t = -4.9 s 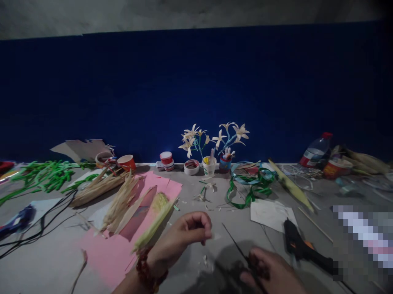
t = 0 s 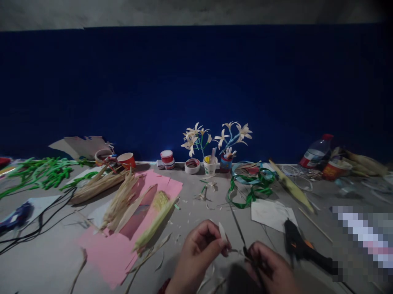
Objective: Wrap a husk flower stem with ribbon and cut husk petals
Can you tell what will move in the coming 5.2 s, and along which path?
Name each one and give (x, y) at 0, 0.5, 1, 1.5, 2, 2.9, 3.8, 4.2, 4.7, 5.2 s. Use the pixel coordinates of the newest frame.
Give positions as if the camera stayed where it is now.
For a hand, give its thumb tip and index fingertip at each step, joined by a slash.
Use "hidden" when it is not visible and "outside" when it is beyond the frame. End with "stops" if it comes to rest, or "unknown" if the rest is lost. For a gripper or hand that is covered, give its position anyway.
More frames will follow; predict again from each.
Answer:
small pale husk petal: (223, 234) (225, 238) (232, 260) (233, 247) (236, 242) (236, 245) (234, 244) (240, 244) stops
left hand: (226, 239)/(220, 244) (227, 242)/(223, 248) (231, 259)/(235, 263) (226, 245)/(230, 252) (211, 236)/(218, 238) (228, 240)/(232, 248) (223, 243)/(232, 252) (214, 244)/(223, 252) (215, 246)/(221, 257) (212, 250)/(219, 258)

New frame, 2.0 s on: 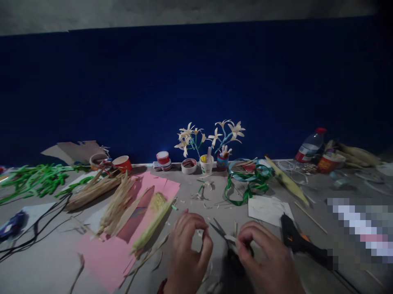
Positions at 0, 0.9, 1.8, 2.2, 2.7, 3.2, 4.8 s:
small pale husk petal: (232, 239) (231, 242) (230, 240) (236, 241) (236, 243) (235, 243) (231, 258)
left hand: (206, 235)/(213, 236) (224, 237)/(227, 245) (218, 240)/(226, 248) (210, 242)/(217, 249) (210, 244)/(216, 254) (208, 248)/(214, 256) (230, 256)/(223, 260)
right hand: (240, 240)/(240, 250) (237, 238)/(238, 249) (237, 237)/(235, 248) (243, 237)/(239, 237) (244, 233)/(241, 239) (242, 234)/(239, 241) (232, 252)/(237, 259)

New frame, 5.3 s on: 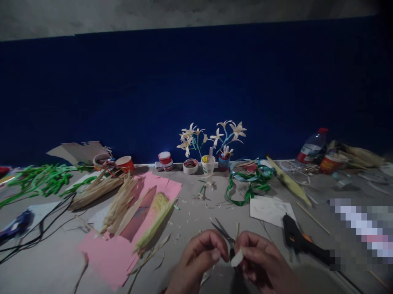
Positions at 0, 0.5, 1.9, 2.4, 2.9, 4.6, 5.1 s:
small pale husk petal: (237, 259) (241, 249) (234, 248) (232, 250) (230, 253) (228, 264) (228, 270)
left hand: (224, 254)/(224, 259) (219, 251)/(220, 255) (199, 251)/(207, 254) (198, 245)/(210, 257) (212, 248)/(225, 258) (218, 260)/(222, 264) (219, 260)/(222, 261)
right hand: (239, 246)/(242, 257) (244, 238)/(248, 249) (247, 252)/(243, 260) unknown

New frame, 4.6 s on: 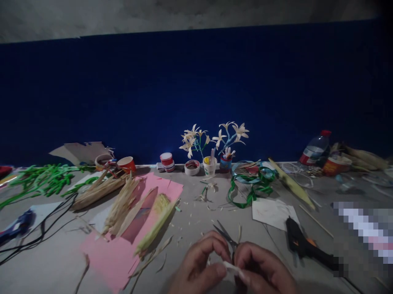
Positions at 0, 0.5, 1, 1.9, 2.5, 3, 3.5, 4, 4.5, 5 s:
small pale husk petal: (232, 268) (232, 275) (242, 283) (233, 264) (234, 266) (238, 272) (236, 282) (238, 282) (242, 280) (241, 285)
left hand: (222, 264)/(226, 268) (223, 264)/(226, 265) (234, 284)/(228, 281) (235, 270)/(228, 271) (233, 269)/(230, 274) (221, 267)/(224, 270) (227, 270)/(228, 274) (232, 276)/(232, 277) (235, 277)/(232, 277) (235, 282)/(227, 280)

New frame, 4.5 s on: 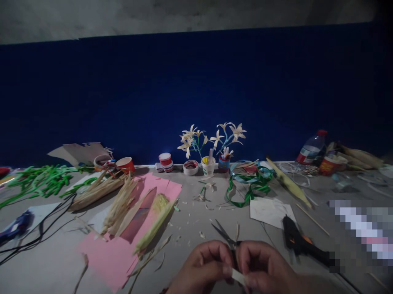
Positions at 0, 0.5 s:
right hand: (241, 282)/(249, 276) (246, 269)/(252, 276)

